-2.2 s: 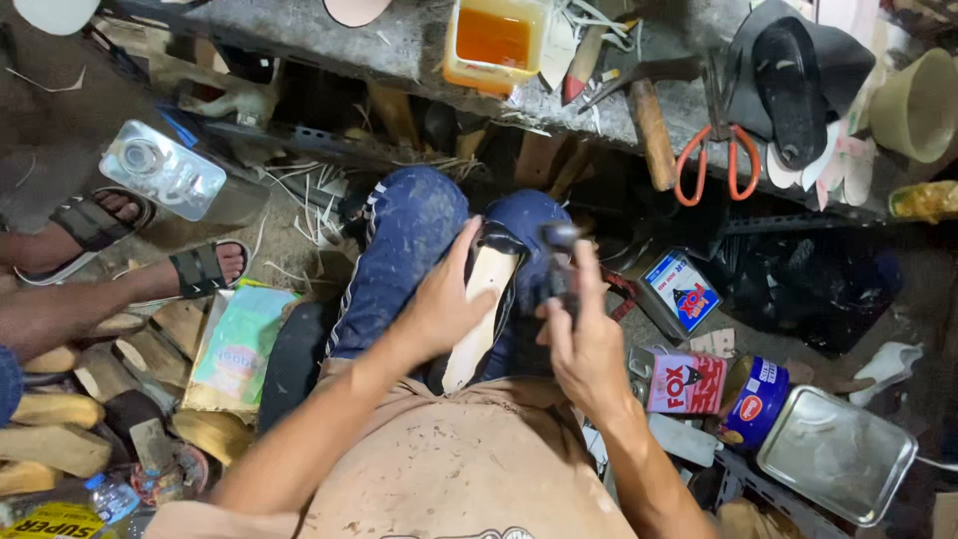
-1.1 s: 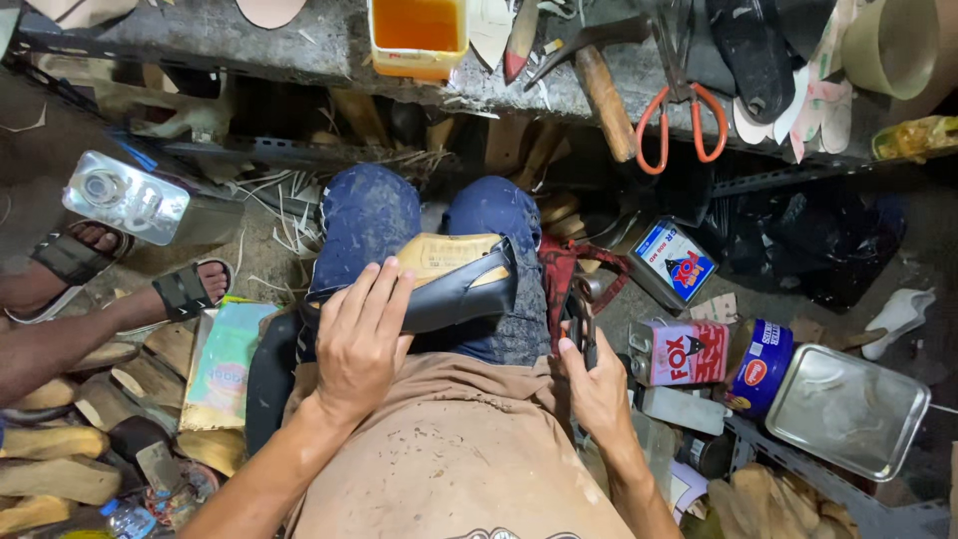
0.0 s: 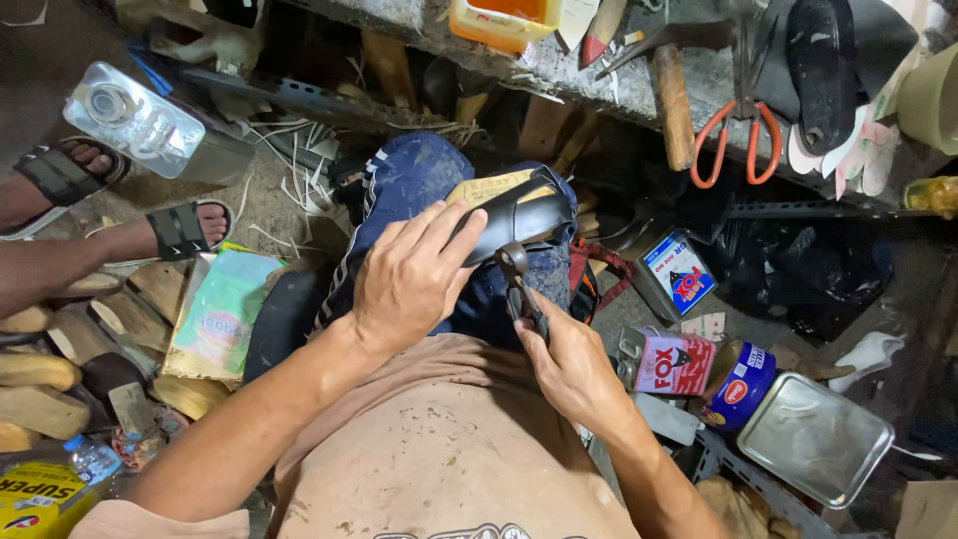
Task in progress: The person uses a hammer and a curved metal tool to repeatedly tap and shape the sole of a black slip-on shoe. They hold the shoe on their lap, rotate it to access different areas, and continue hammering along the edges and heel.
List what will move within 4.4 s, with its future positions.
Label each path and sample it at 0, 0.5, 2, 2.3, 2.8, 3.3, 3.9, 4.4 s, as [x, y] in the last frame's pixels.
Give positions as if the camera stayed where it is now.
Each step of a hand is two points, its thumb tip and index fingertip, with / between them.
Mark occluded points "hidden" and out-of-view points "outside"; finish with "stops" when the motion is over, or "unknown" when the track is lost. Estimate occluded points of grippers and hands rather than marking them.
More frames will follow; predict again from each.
black shoe on a wooden last: [494, 222] [486, 209] [512, 208] [510, 204] [502, 213] [502, 213] [530, 220] [534, 225]
metal lasting pliers: [521, 289] [521, 269] [520, 283] [541, 276] [553, 252] [549, 273] [572, 278] [563, 284]
left hand: [475, 260]/[484, 215] [471, 242]/[480, 194] [506, 234]/[504, 182] [511, 218]/[515, 173] [500, 218]/[512, 172] [495, 241]/[500, 186] [500, 258]/[547, 194] [501, 263]/[548, 194]
right hand: [523, 324]/[517, 292] [523, 303]/[515, 303] [524, 306]/[518, 299] [541, 310]/[570, 241] [548, 285]/[561, 239] [539, 301]/[549, 272] [573, 308]/[573, 278] [564, 315]/[566, 288]

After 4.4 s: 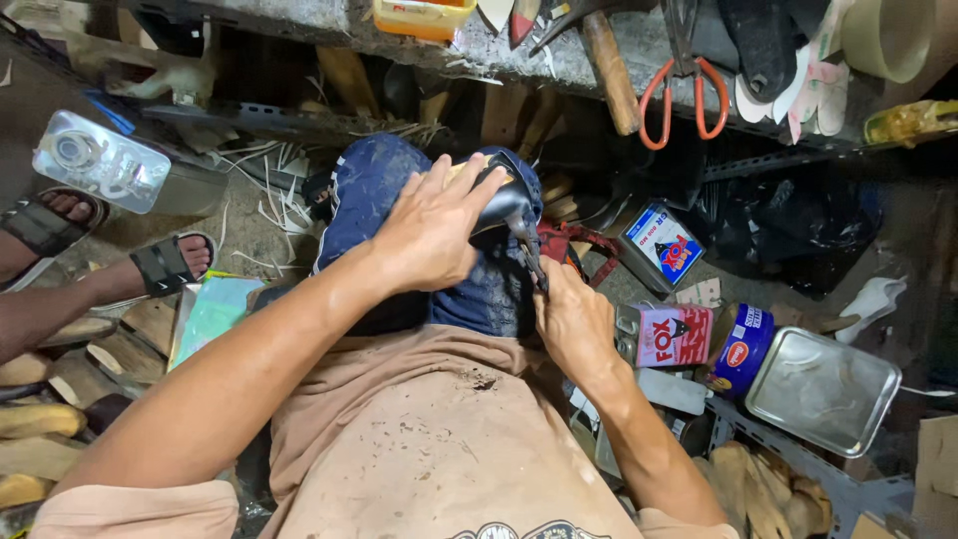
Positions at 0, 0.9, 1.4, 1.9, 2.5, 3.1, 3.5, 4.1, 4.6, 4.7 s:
black shoe on a wooden last: [491, 207] [473, 205] [467, 200] [457, 201] [442, 211] [436, 223] [434, 228] [441, 216] [450, 216] [448, 212]
metal lasting pliers: [533, 262] [514, 221] [510, 226] [514, 234] [526, 278] [481, 273] [486, 267] [490, 262] [490, 266] [497, 257]
left hand: [463, 248]/[500, 174] [483, 189]/[499, 140] [465, 219]/[502, 140] [458, 221]/[505, 134] [421, 238]/[416, 181] [412, 259]/[416, 216] [408, 254]/[414, 214] [411, 245]/[419, 204] [432, 250]/[434, 201] [424, 241]/[432, 198]
right hand: [537, 293]/[537, 266] [522, 254]/[521, 196] [514, 256]/[525, 208] [509, 261]/[508, 215] [513, 304]/[510, 311] [513, 305]/[508, 277] [515, 292]/[503, 265] [501, 286]/[498, 263] [520, 300]/[513, 274] [518, 282]/[515, 276]

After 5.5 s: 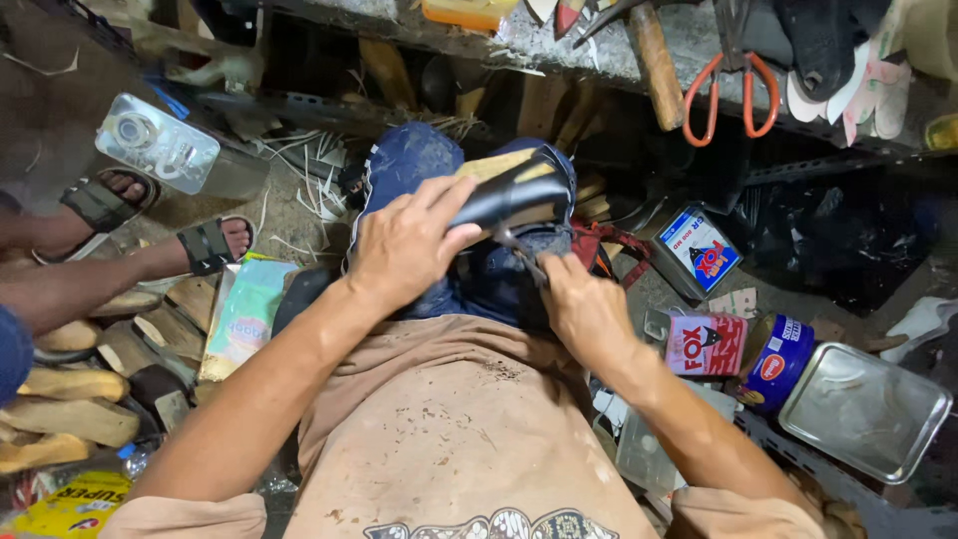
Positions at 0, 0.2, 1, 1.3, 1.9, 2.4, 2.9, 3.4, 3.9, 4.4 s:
black shoe on a wooden last: [497, 198] [503, 198] [505, 221] [507, 213] [507, 218] [511, 228] [505, 221] [502, 219] [504, 206] [500, 215]
metal lasting pliers: [527, 262] [529, 262] [540, 375] stops
hammer with a wooden handle: [651, 45] [651, 45] [689, 87] [551, 198] [567, 195] [564, 236] [558, 229] [552, 210] [555, 245] [566, 279]
left hand: [477, 232]/[475, 184] [484, 235]/[482, 185] [493, 215]/[464, 198] [498, 209]/[473, 191] [494, 220]/[474, 196] [504, 234]/[475, 202] [496, 240]/[468, 197] [496, 245]/[469, 201] [514, 240]/[478, 182] [518, 269]/[475, 188]
right hand: [548, 286]/[542, 265] [546, 293]/[545, 272] [656, 72]/[634, 91] [517, 178]/[511, 149] [514, 187]/[507, 157] [508, 223]/[503, 187] [533, 232]/[548, 265] [529, 216]/[538, 223] [527, 243]/[524, 238] [541, 279]/[540, 271]

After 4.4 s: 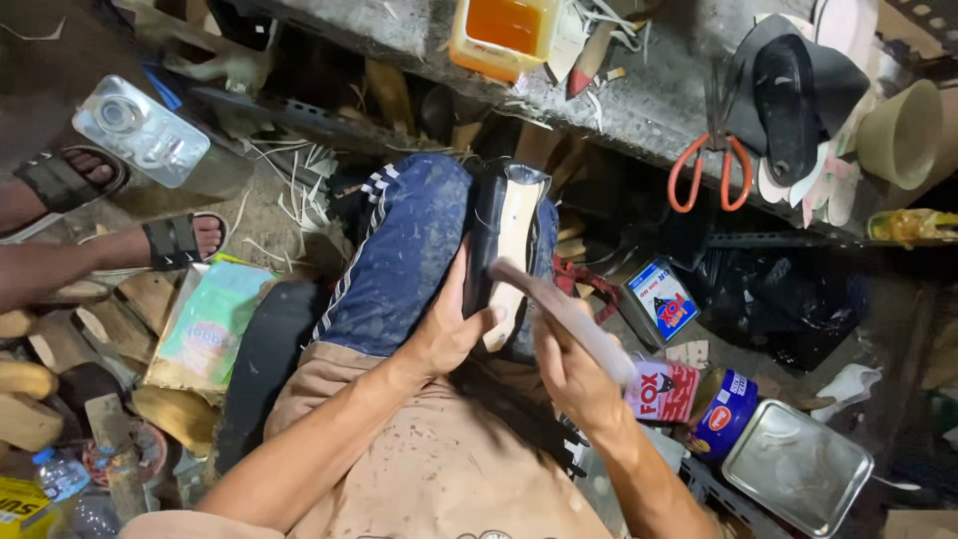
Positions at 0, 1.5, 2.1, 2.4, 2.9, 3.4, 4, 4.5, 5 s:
black shoe on a wooden last: [503, 252] [472, 249] [464, 249] [478, 259] [487, 260] [481, 267] [464, 259] [469, 257] [516, 233]
hammer with a wooden handle: [561, 322] [520, 330] [556, 314] [647, 294] [656, 313] [650, 297] [544, 280] [507, 302] [681, 90]
left hand: [516, 307]/[481, 222] [461, 290]/[457, 243] [450, 291]/[449, 240] [452, 307]/[451, 260] [456, 308]/[455, 268] [439, 292]/[434, 254] [435, 282]/[429, 252] [431, 284]/[427, 252] [540, 251]/[519, 176]
right hand: [539, 319]/[537, 311] [500, 339]/[501, 321] [532, 322]/[539, 310] [595, 264]/[584, 251] [576, 288]/[572, 280] [608, 266]/[588, 262] [516, 281]/[524, 289] [463, 292]/[448, 273] [655, 109]/[676, 85]

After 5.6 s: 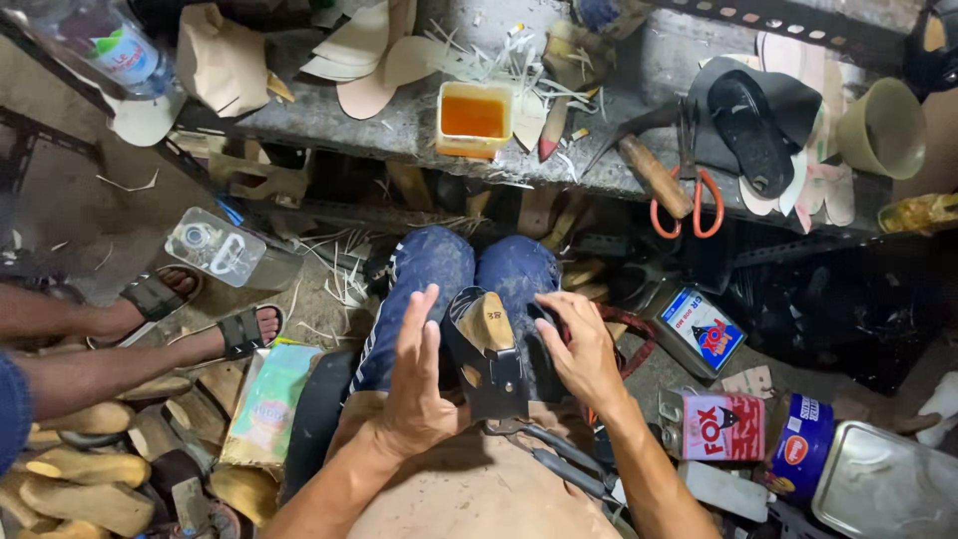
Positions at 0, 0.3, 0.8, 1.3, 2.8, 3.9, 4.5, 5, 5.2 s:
black shoe on a wooden last: [486, 356] [486, 356] [464, 277] [498, 269] [476, 279] [492, 252] [493, 268] [500, 259] [500, 257]
metal lasting pliers: [551, 452] [551, 452] [542, 447] [535, 419] [511, 337] [518, 307] [522, 333] [525, 333] [543, 320]
left hand: [502, 392]/[432, 325] [480, 383]/[411, 353] [430, 308]/[408, 274] [487, 270]/[488, 278] [463, 306]/[468, 274] [476, 273]/[484, 240] [467, 301]/[484, 257] [498, 279]/[494, 231] [501, 268]/[489, 231]
right hand: [540, 322]/[537, 300] [546, 337]/[540, 317] [555, 444]/[549, 439] [525, 445]/[513, 418] [523, 371]/[516, 352] [519, 333]/[521, 323] [533, 362]/[537, 352] [534, 361]/[531, 348] [541, 349]/[559, 287]

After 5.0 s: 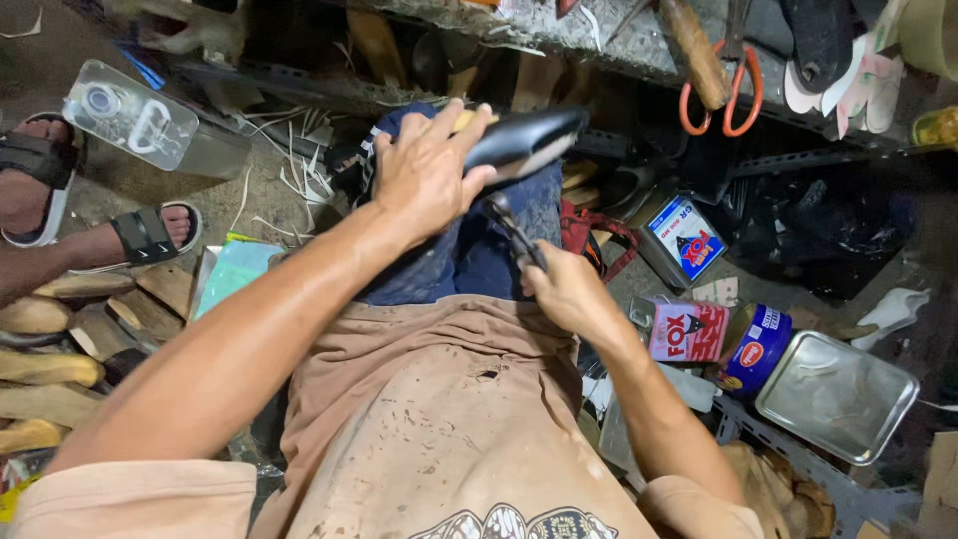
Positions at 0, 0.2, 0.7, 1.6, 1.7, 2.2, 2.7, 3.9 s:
black shoe on a wooden last: [494, 150] [494, 147] [491, 155] [474, 164] [466, 164] [461, 165] [471, 170] [478, 176]
metal lasting pliers: [519, 240] [545, 226] [528, 202] [478, 258] [473, 247] [479, 232] [482, 244] [525, 217]
left hand: [492, 175]/[490, 111] [497, 160]/[482, 112] [480, 171]/[481, 124] [422, 214]/[435, 149] [427, 216]/[436, 155] [427, 212]/[438, 156] [441, 208]/[446, 154] [459, 201]/[459, 155]
right hand: [527, 270]/[523, 256] [540, 258]/[565, 187] [527, 223]/[533, 168] [481, 288]/[474, 253] [484, 274]/[477, 244] [497, 257]/[492, 235] [507, 279]/[507, 252] [526, 251]/[549, 199]

